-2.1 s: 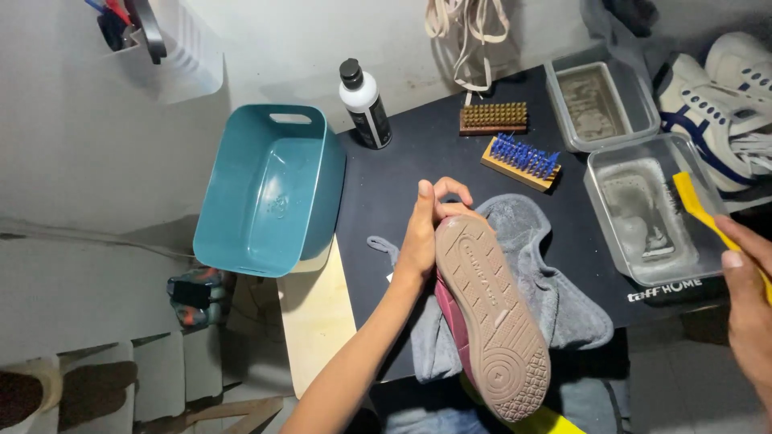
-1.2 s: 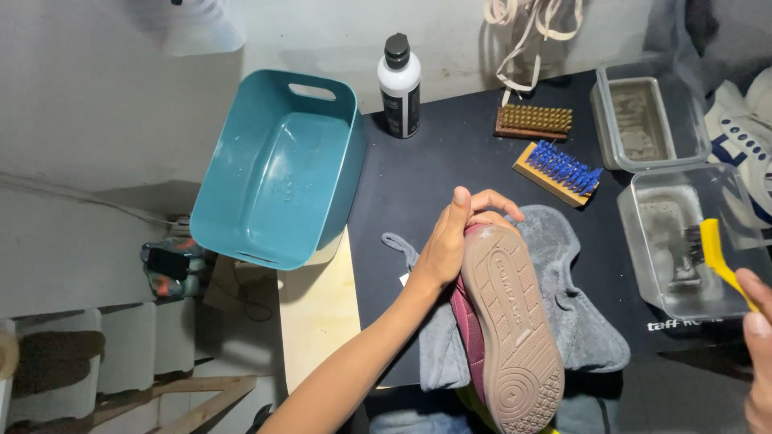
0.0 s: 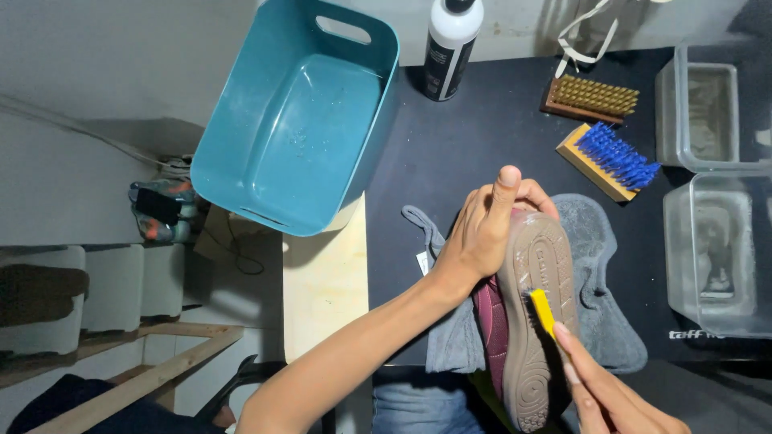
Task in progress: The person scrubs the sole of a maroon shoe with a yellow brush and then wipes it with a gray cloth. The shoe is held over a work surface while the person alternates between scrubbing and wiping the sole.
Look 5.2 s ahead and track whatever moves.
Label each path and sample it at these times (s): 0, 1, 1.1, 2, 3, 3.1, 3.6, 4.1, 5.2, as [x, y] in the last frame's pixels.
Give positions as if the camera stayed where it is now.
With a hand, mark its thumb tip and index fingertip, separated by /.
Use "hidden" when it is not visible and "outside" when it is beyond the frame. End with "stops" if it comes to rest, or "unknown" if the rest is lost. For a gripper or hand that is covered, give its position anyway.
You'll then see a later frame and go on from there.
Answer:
yellow brush: [554, 334] [547, 264] [549, 288] [563, 363] [548, 261] [554, 282] [543, 261] [555, 314] [545, 388]
left hand: [508, 172]/[553, 229] [508, 171]/[559, 220] [511, 168]/[559, 218] [522, 167]/[560, 207] [505, 174]/[556, 192] [501, 173]/[555, 190] [501, 183]/[559, 187] [507, 179]/[559, 192] [501, 172]/[554, 211]
right hand: [585, 365]/[559, 329] [583, 314]/[561, 271] [584, 335]/[559, 293] [593, 404]/[567, 358] [571, 306]/[562, 267] [580, 325]/[565, 285] [569, 309]/[557, 266] [577, 348]/[568, 311] [570, 418]/[550, 380]

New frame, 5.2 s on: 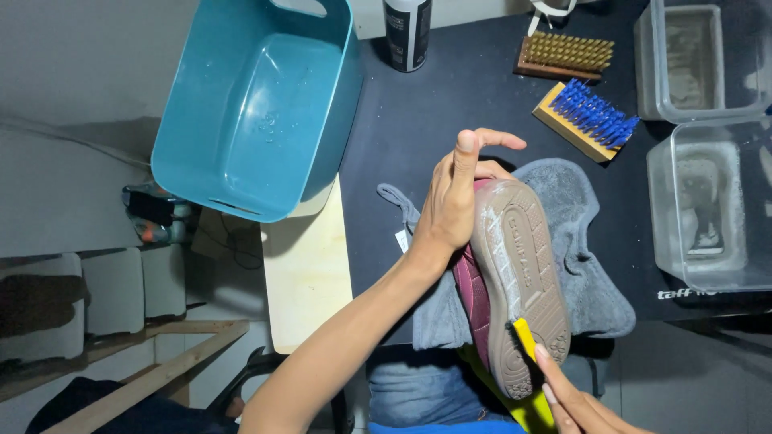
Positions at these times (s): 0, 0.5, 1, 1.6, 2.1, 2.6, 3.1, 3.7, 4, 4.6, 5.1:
yellow brush: [534, 356] [534, 307] [531, 270] [538, 285] [551, 313] [544, 306] [527, 249] [515, 234] [535, 296] [520, 258] [512, 233]
left hand: [464, 136]/[528, 175] [461, 143]/[527, 156] [458, 142]/[526, 157] [465, 144]/[524, 152] [465, 141]/[516, 143] [473, 135]/[515, 143] [470, 132]/[515, 144] [469, 137]/[513, 147] [469, 136]/[513, 148] [465, 138]/[516, 143] [450, 155]/[517, 143]
right hand: [560, 383]/[538, 347] [562, 334]/[545, 304] [555, 297]/[543, 267] [565, 313]/[546, 280] [580, 351]/[553, 305] [570, 337]/[552, 296] [560, 300]/[534, 255] [542, 289]/[526, 242] [573, 337]/[543, 295] [546, 296]/[532, 254] [544, 280]/[525, 237]

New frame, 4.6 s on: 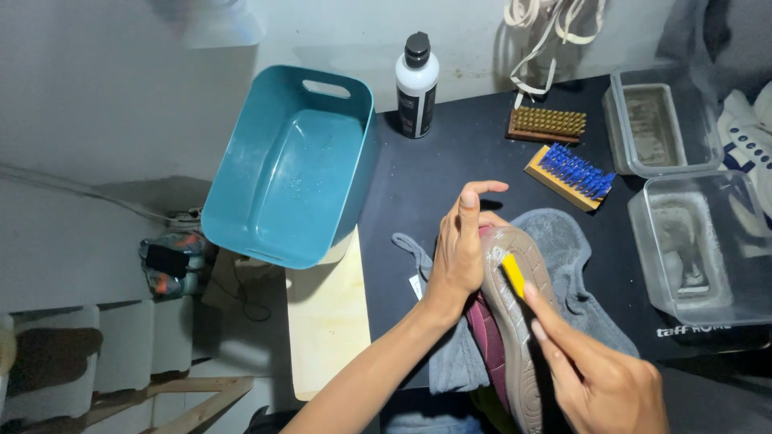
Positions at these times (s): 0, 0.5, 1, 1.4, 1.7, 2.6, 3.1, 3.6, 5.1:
yellow brush: [522, 293] [514, 271] [531, 324] [518, 291] [556, 374] [538, 370] [530, 359] [515, 287] [541, 316]
left hand: [468, 191]/[510, 193] [456, 204]/[512, 193] [458, 199]/[511, 199] [451, 187]/[510, 197] [458, 188]/[513, 202] [444, 195]/[501, 196] [437, 200]/[502, 198] [443, 201]/[505, 199] [440, 207]/[496, 197]
right hand: [549, 327]/[533, 289] [547, 313]/[525, 274] [574, 365]/[537, 321] [557, 332]/[533, 290] [564, 387]/[538, 379] [563, 410]/[551, 366] [549, 404]/[536, 353] [533, 337]/[516, 286] [563, 351]/[546, 318]

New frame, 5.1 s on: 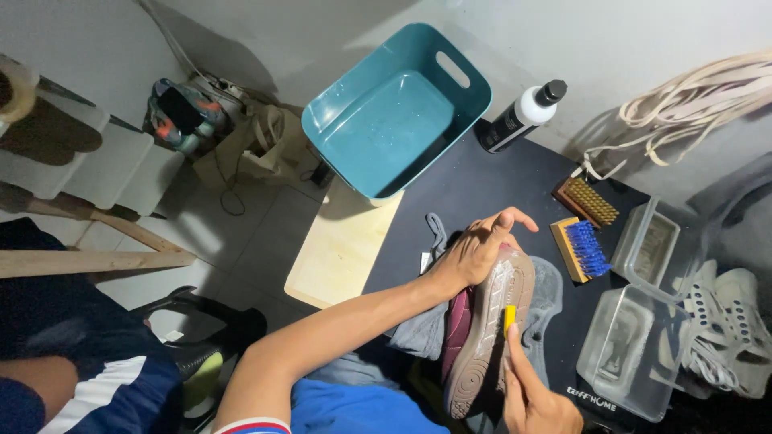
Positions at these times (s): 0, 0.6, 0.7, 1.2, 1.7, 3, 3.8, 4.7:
yellow brush: [509, 334] [503, 345] [510, 322] [505, 359] [511, 293] [523, 280] [507, 283] [495, 376]
right hand: [510, 365]/[512, 336] [515, 376]/[510, 339] [512, 353]/[513, 319] [516, 386]/[510, 352] [514, 326]/[516, 291] [524, 322]/[526, 282] [505, 334]/[503, 290] [499, 409]/[503, 369]

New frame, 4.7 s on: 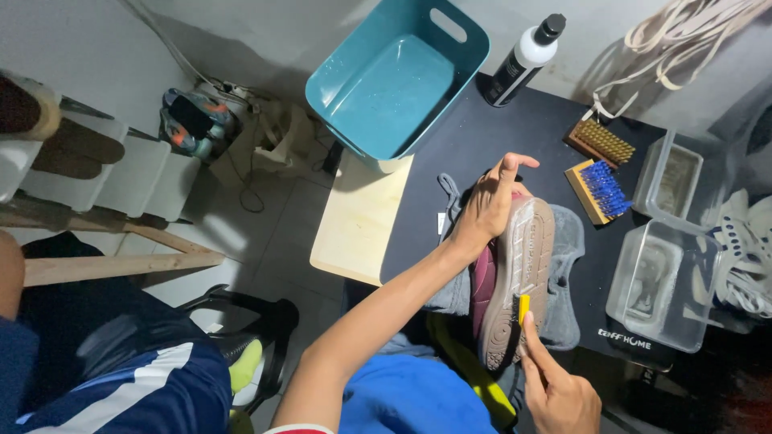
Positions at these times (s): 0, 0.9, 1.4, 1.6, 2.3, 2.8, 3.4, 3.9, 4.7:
yellow brush: [522, 321] [523, 246] [527, 290] [530, 242] [534, 239] [530, 254] [527, 287] [516, 328] [525, 282]
right hand: [530, 352]/[529, 314] [531, 283]/[529, 246] [536, 325]/[532, 288] [541, 289]/[533, 247] [546, 285]/[535, 241] [536, 289]/[533, 255] [531, 321]/[534, 286] [519, 362]/[520, 322] [530, 321]/[527, 285]

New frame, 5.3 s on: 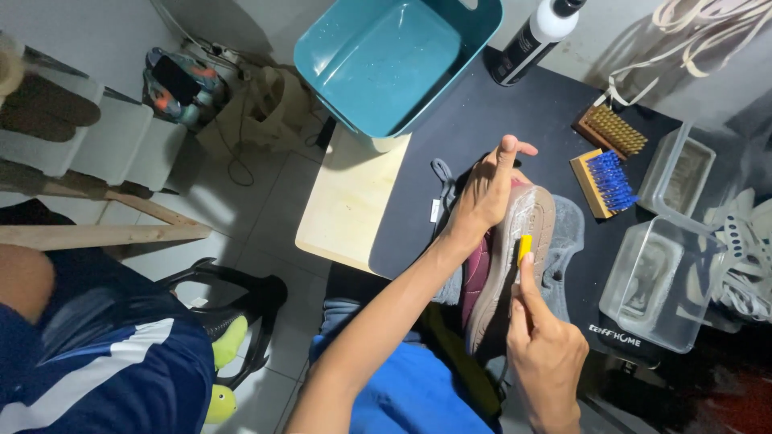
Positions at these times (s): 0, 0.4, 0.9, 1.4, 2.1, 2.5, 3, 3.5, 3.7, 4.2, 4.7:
maroon shoe with tan sole: [504, 268] [506, 269] [506, 270] [504, 270] [504, 269] [502, 270] [506, 268] [525, 245] [532, 236] [542, 237] [539, 235]
yellow brush: [522, 260] [513, 291] [501, 319] [517, 283] [516, 289] [522, 243] [518, 318] [551, 300] [537, 292] [516, 270] [510, 281]
left hand: [505, 147]/[537, 164] [506, 146]/[536, 164] [508, 142]/[535, 166] [507, 145]/[534, 164] [511, 142]/[533, 162] [513, 147]/[533, 161] [508, 145]/[532, 163] [427, 134]/[474, 148] [422, 143]/[463, 153] [446, 162]/[498, 166] [443, 157]/[494, 166]
right hand: [523, 308]/[524, 267] [514, 329]/[518, 291] [503, 353]/[506, 316] [517, 321]/[520, 281] [519, 329]/[521, 287] [525, 289]/[526, 245] [524, 349]/[526, 311] [555, 332]/[561, 293] [541, 330]/[546, 289] [511, 310]/[522, 268] [507, 325]/[516, 279]

